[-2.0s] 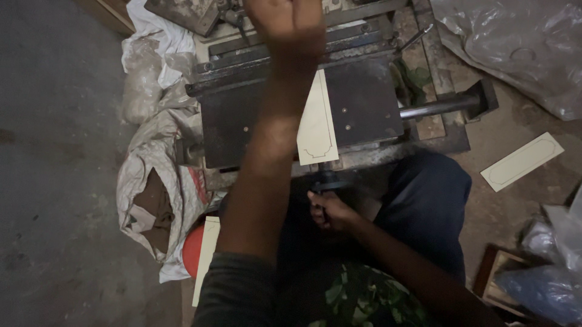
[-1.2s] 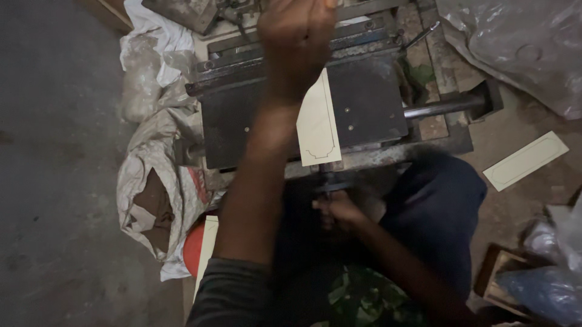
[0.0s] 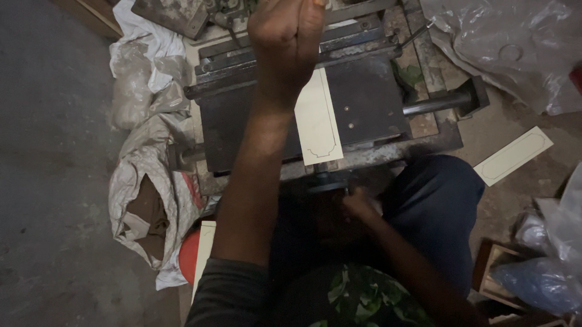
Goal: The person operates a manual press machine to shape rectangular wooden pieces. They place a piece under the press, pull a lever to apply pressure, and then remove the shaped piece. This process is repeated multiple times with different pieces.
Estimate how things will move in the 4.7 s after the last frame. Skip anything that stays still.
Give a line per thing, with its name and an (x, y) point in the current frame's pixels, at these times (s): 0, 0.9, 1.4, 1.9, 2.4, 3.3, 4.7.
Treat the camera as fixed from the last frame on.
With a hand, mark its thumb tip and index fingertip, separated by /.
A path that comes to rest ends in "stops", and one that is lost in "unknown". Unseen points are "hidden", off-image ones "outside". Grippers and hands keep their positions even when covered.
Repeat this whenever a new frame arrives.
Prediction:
cream rectangular panel with full outline: (318, 116) (318, 116) (318, 116) (318, 116) (318, 116) (291, 107) (293, 98)
press lever with black knob: (289, 32) hidden hidden outside (293, 18) stops
metal handwheel with crank: (327, 187) (331, 192) (320, 197) (322, 191) (329, 189) stops
dark sliding machine table: (303, 114) (301, 120) (285, 129) (281, 120) (285, 125) stops
thin metal clamp lever: (415, 35) (415, 35) (415, 35) (415, 35) (415, 35) outside outside
left hand: outside/(308, 29) outside unknown
right hand: (339, 198)/(344, 199) (327, 218)/(321, 209) (301, 228)/(299, 219) (304, 216)/(311, 213) (381, 99)/(397, 84) (353, 35)/(383, 6) (365, 29)/(375, 12)

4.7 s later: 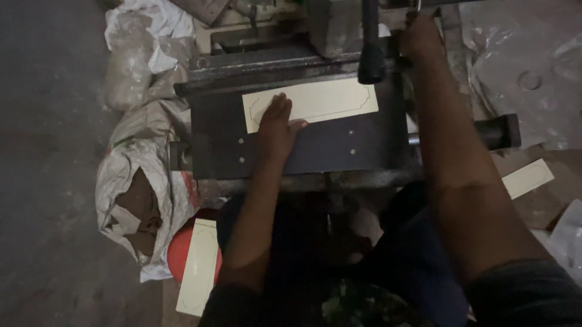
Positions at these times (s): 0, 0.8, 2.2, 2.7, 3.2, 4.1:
cream rectangular panel with full outline: (311, 103) (307, 80) (247, 97) stops
press lever with black knob: (371, 65) (371, 65) hidden hidden hidden (367, 92)
metal handwheel with crank: (340, 207) (340, 207) (334, 205) (326, 214) (327, 207) (332, 213)
dark sliding machine table: (298, 132) (298, 132) (290, 126) (269, 131) (268, 127) (276, 132)
thin metal clamp lever: (418, 9) (416, 8) (441, 98) stops
left hand: (305, 124)/(288, 99) (293, 96)/(273, 97) unknown
right hand: (395, 34)/(409, 16) (392, 46)/(416, 9) (334, 211)/(333, 211) (299, 221)/(301, 224) (296, 215)/(300, 219) (303, 224)/(310, 225)

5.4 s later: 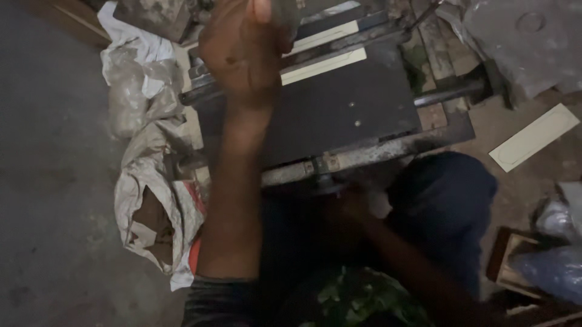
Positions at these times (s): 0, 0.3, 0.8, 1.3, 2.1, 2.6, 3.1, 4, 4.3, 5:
cream rectangular panel with full outline: (309, 65) (309, 65) (309, 65) (309, 65) (309, 65) (309, 65) (309, 65) (290, 67) (287, 116) (317, 160)
press lever with black knob: (244, 44) (233, 36) (256, 44) (254, 43) (252, 48) (231, 26) outside (254, 38) stops
dark sliding machine table: (307, 109) (323, 101) (345, 98) (353, 95) (355, 97) (342, 99) (306, 103) (279, 117) stops
thin metal clamp lever: (426, 14) (426, 14) (426, 14) (426, 14) (426, 14) (426, 14) (426, 14) outside (377, 4) hidden
left hand: (251, 6)/(269, 35) (243, 3)/(265, 36) (266, 8)/(284, 45) (259, 7)/(283, 46) (255, 11)/(279, 49) outside/(263, 26) outside (358, 90)/(340, 67) (340, 166)/(321, 144) (321, 210)/(325, 208)
right hand: (327, 199)/(328, 203) (312, 213)/(307, 216) (337, 196)/(334, 198) (305, 214)/(304, 218) (302, 220)/(303, 224) (318, 206)/(318, 209) (314, 199)/(316, 205) outside (356, 70)/(365, 66) (336, 187)/(333, 184)

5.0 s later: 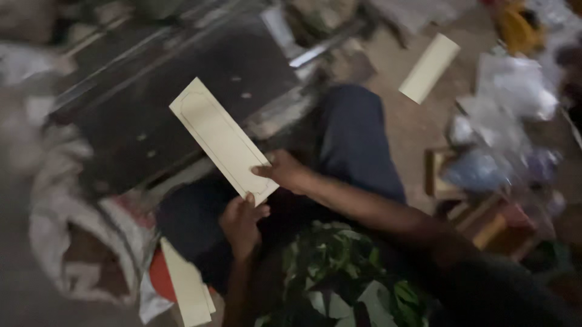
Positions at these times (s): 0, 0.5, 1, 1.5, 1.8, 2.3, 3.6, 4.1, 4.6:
cream rectangular panel with full outline: (225, 141) (439, 61) (418, 71) (401, 80) (388, 86) stops
cream rectangular panel with corner marks: (186, 286) (186, 286) (165, 278) (171, 271) (162, 285) (144, 177) (175, 124) (158, 107) (156, 102)
left hand: (247, 189)/(251, 187) (241, 178)/(238, 167) (169, 293)/(140, 305) (197, 292)/(154, 296) (188, 313)/(157, 313) (185, 216)/(150, 214) (192, 172)/(182, 135) (184, 163)/(166, 118) (190, 157)/(163, 113)
right hand: (254, 163)/(253, 162) (437, 103)/(439, 99) (354, 138)/(358, 135) (367, 143)/(371, 144) (384, 128)/(386, 131) (249, 135)/(252, 139) outside outside outside

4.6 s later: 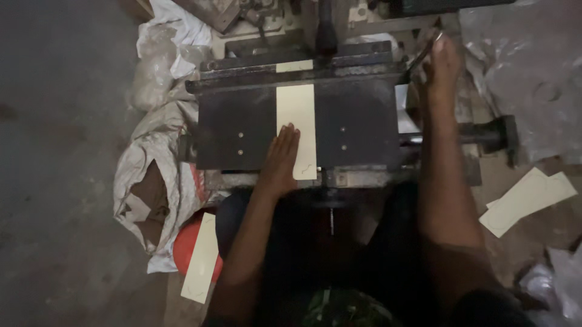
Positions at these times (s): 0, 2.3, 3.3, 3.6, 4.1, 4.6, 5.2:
cream rectangular panel with corner marks: (296, 120) (341, 147) stops
press lever with black knob: (326, 38) (358, 28) (341, 65) (339, 63) (340, 65) stops
dark sliding machine table: (297, 124) (328, 123) (327, 127) (327, 127) (327, 127) (328, 128) (333, 127)
thin metal clamp lever: (424, 51) (470, 96) stops
left hand: (293, 174)/(295, 130) outside/(387, 23) (376, 34)/(355, 58) (373, 37)/(349, 57) (373, 36)/(353, 55) (370, 39)/(352, 57) (368, 37)/(350, 57)
right hand: (444, 46)/(435, 38) (337, 206)/(342, 205) (339, 207)/(343, 207) (340, 208)/(344, 207) (335, 212)/(338, 216) (316, 217)/(317, 227) (309, 220)/(312, 226)

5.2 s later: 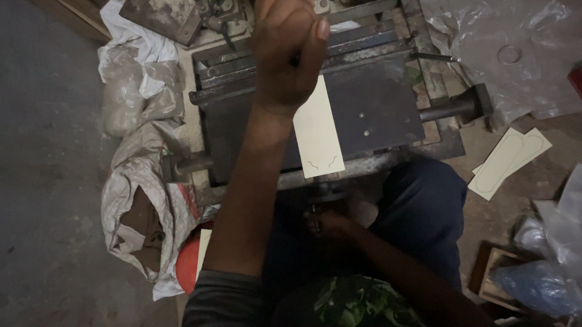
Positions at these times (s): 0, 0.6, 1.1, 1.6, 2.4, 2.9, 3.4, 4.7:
cream rectangular panel with corner marks: (318, 125) (318, 125) (318, 125) (318, 125) (318, 125) (318, 125) (318, 125) (296, 129)
press lever with black knob: (295, 57) (285, 50) (284, 52) (284, 53) (286, 49) hidden hidden (283, 82)
dark sliding machine table: (313, 120) (309, 118) (304, 119) (303, 119) (301, 120) (301, 126) (292, 119) (301, 129)
thin metal clamp lever: (435, 57) (435, 57) (435, 57) (435, 57) (435, 57) (435, 57) (435, 57) outside
left hand: (320, 23)/(307, 46) (311, 13)/(296, 37) (311, 17)/(298, 40) (310, 16)/(300, 37) (306, 6)/(300, 28) unknown
right hand: (305, 216)/(309, 220) (310, 214)/(315, 219) (325, 205)/(329, 209) (331, 204)/(335, 208) (332, 205)/(337, 208) (333, 207)/(341, 206) (343, 197)/(357, 191) (372, 30)/outside

